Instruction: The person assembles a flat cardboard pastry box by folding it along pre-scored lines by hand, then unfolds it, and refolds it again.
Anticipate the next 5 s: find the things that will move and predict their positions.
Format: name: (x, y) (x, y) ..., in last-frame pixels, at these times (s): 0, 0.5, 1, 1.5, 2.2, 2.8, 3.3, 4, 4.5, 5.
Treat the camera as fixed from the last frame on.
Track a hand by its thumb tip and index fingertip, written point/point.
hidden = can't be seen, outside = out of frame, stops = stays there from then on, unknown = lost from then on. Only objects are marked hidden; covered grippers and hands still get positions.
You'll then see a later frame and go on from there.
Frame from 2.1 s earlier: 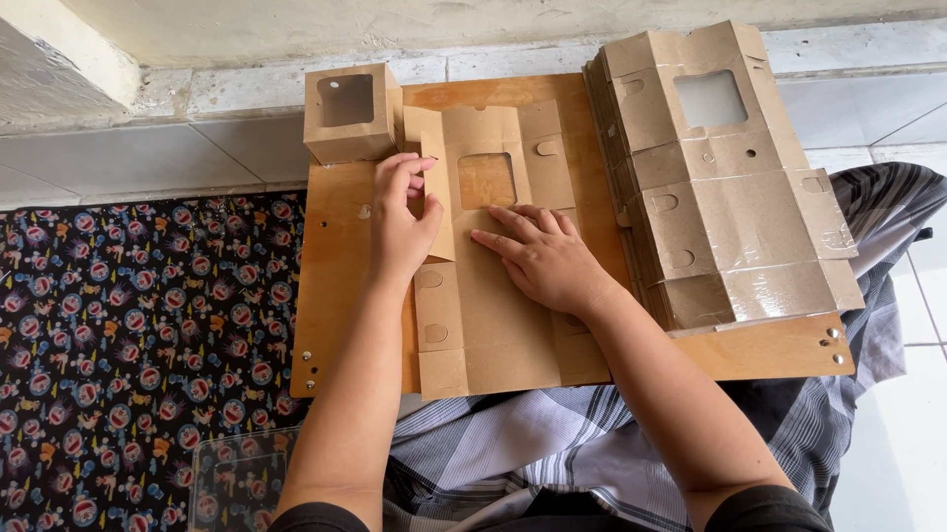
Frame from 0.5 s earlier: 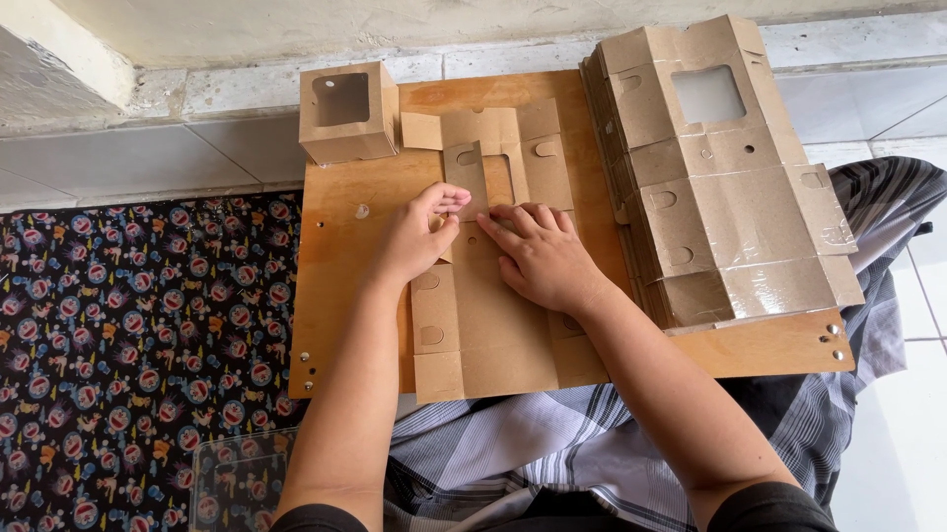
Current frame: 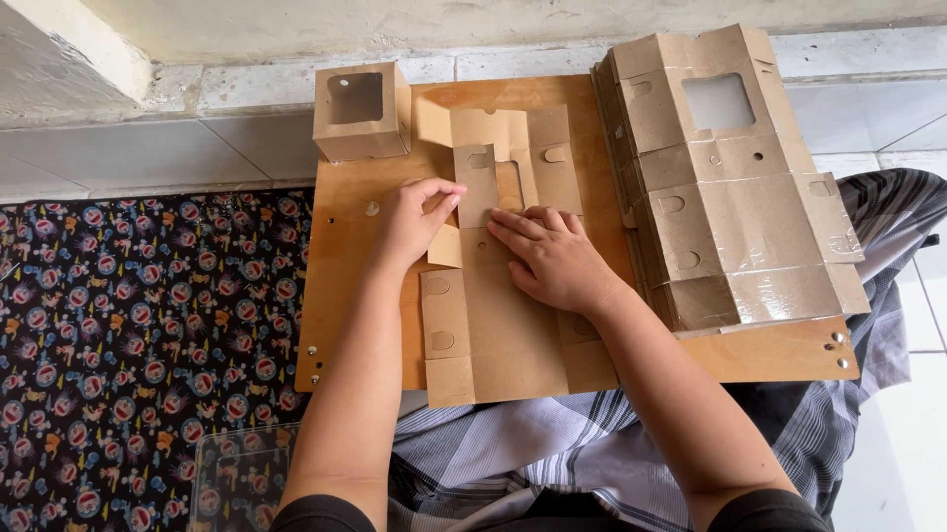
left hand: (457, 199)/(463, 192) (452, 205)/(458, 197) (461, 213)/(462, 181) (465, 219)/(460, 172) (466, 224)/(459, 177) (467, 224)/(463, 176) (471, 223)/(465, 180) (479, 213)/(470, 175) (482, 207)/(485, 185) (490, 214)/(484, 182)
right hand: (517, 269)/(495, 227) (519, 277)/(497, 238) (518, 279)/(496, 241) (517, 279)/(497, 241) (519, 248)/(509, 213) (543, 234)/(565, 159) (527, 249)/(510, 198) (527, 244)/(505, 217) (528, 238)/(507, 216) (504, 222)/(498, 193)

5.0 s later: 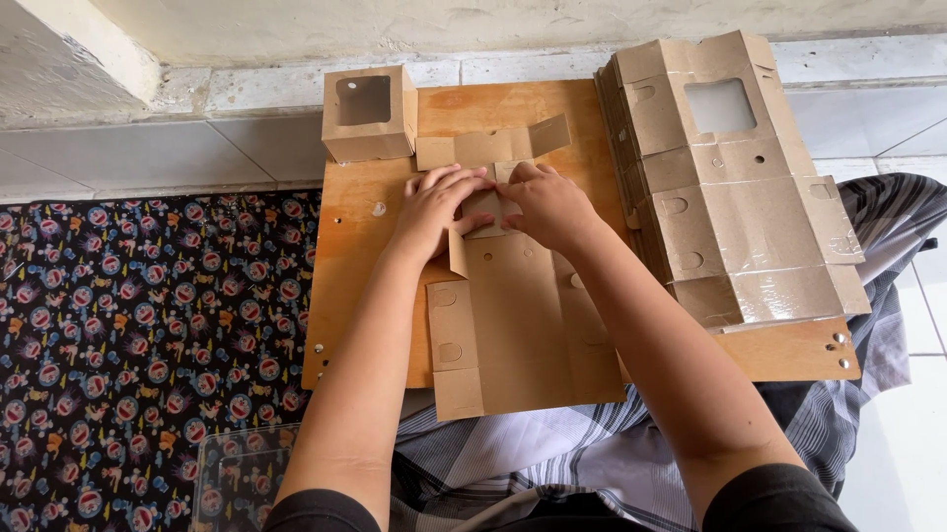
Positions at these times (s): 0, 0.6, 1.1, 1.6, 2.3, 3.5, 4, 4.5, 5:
left hand: (498, 217)/(491, 185) (497, 215)/(493, 180) (496, 211)/(494, 187) (497, 214)/(496, 185) (499, 214)/(496, 186) (488, 205)/(496, 187) (485, 205)/(491, 191) (487, 210)/(487, 197) (485, 217)/(482, 202)
right hand: (511, 225)/(505, 197) (504, 227)/(499, 173) (506, 226)/(505, 168) (507, 230)/(511, 196) (515, 233)/(511, 233) (513, 238)/(512, 238) (515, 236)/(511, 183) (509, 230)/(503, 180) (496, 220)/(502, 178)

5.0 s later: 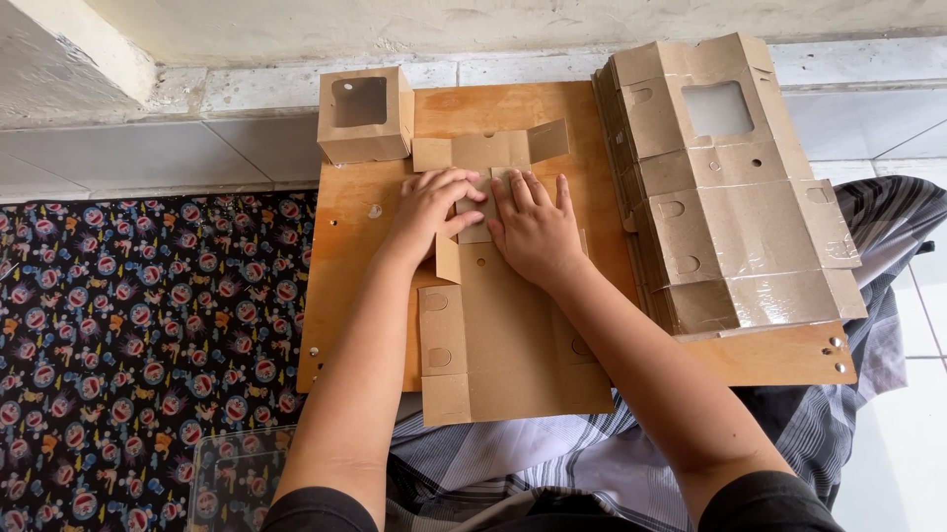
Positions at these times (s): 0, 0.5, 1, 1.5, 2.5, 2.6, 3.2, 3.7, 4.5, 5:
left hand: (481, 218)/(478, 203) (475, 240)/(478, 203) (435, 185)/(427, 181) (437, 182)/(433, 171) (436, 168)/(436, 144) (439, 168)/(437, 142) (448, 200)/(461, 148) (437, 203)/(469, 176) (449, 218)/(472, 180) (461, 215)/(483, 174)
right hand: (492, 221)/(498, 179) (489, 224)/(498, 179) (495, 227)/(503, 181) (509, 211)/(523, 153) (519, 216)/(487, 184) (511, 216)/(483, 184) (491, 217)/(467, 196) (528, 216)/(499, 175) (527, 205)/(546, 127) (530, 211)/(504, 157)

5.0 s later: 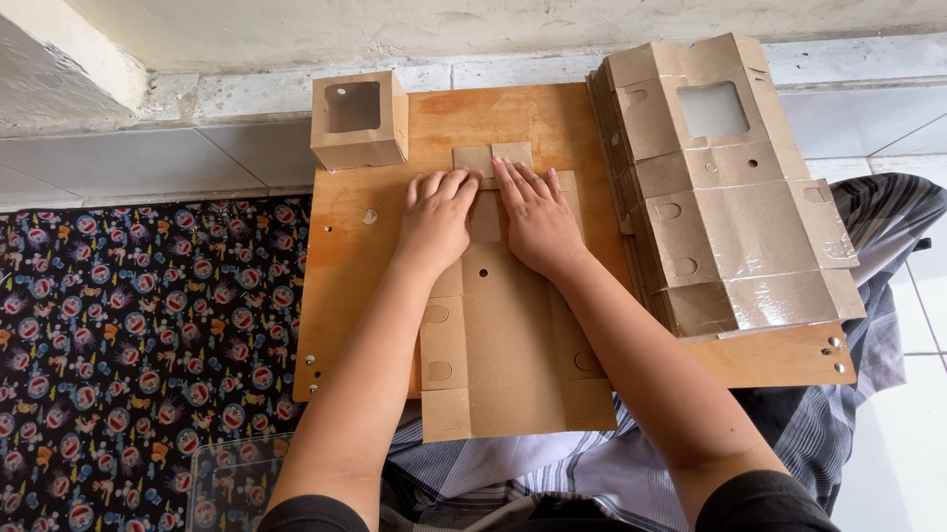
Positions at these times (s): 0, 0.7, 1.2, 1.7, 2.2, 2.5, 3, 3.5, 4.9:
left hand: (456, 220)/(478, 178) (460, 188)/(476, 170) (463, 187)/(473, 169) (470, 184)/(474, 161) (472, 187)/(478, 165) stops
right hand: (525, 215)/(498, 161) (513, 189)/(502, 176) (499, 175)/(490, 162) (501, 180)/(487, 160) (501, 182)/(488, 161) stops

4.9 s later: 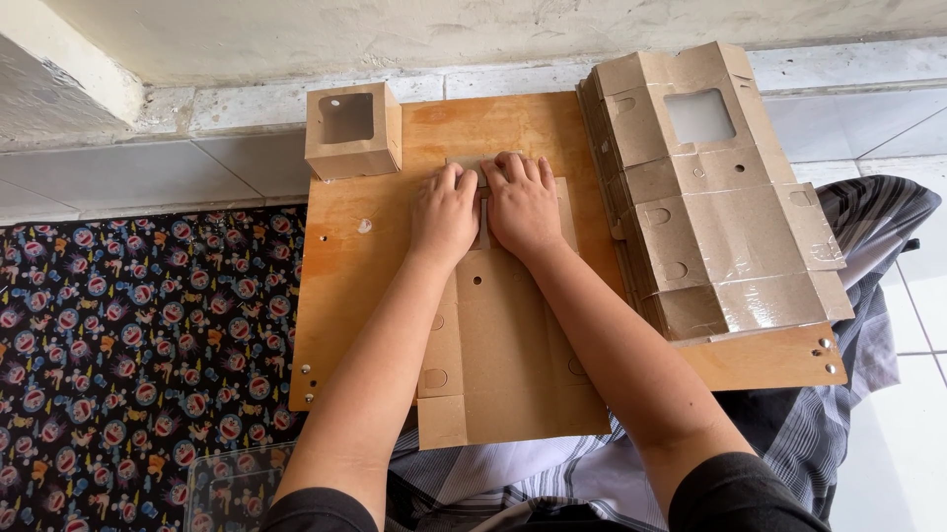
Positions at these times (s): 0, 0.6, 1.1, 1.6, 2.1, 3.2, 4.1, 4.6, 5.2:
left hand: (473, 197)/(468, 186) (475, 195)/(470, 178) (468, 187)/(451, 156) (458, 173)/(434, 138) (435, 179)/(420, 161) (434, 188)/(420, 156) (434, 190)/(424, 164) (433, 187)/(429, 177) (422, 201)/(436, 190)
right hand: (497, 197)/(486, 168) (499, 194)/(487, 161) (504, 183)/(512, 130) (540, 177)/(534, 133) (549, 176)/(552, 120) (498, 178)/(499, 130) (494, 185)/(502, 143) (530, 175)/(509, 146) (524, 192)/(513, 189)

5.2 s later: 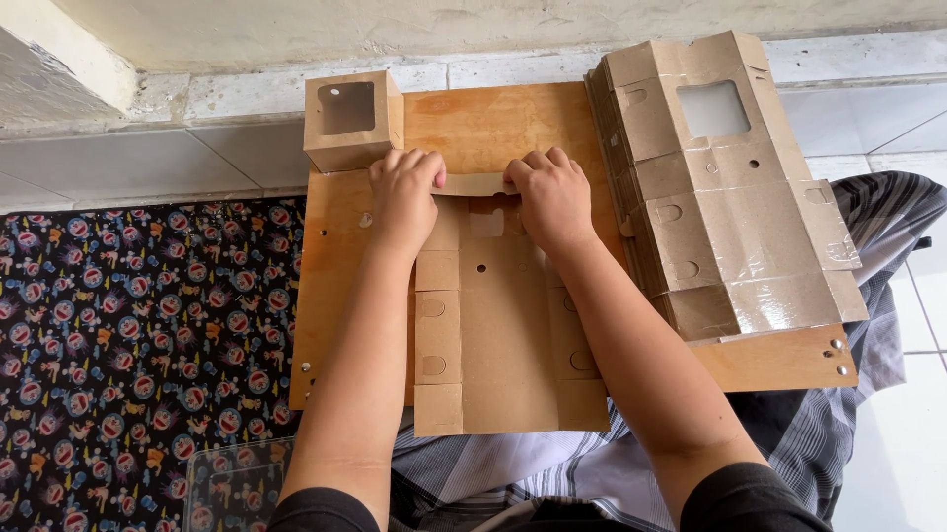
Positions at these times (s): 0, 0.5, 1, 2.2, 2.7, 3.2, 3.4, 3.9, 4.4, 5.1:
left hand: (421, 195)/(435, 184) (432, 205)/(443, 193) (463, 201)/(472, 183) (479, 200)/(449, 180) (477, 199)/(446, 182) (475, 201)/(447, 183) (475, 202)/(446, 180) (476, 200)/(448, 186) (475, 203)/(452, 188) (472, 203)/(467, 180)
right hand: (525, 187)/(514, 184) (514, 222)/(510, 190) (508, 203)/(491, 180) (515, 198)/(522, 167) (518, 208)/(526, 165) (526, 207)/(524, 165) (529, 209)/(525, 168) (530, 208)/(526, 174) (525, 208)/(529, 183) (497, 223)/(525, 175)

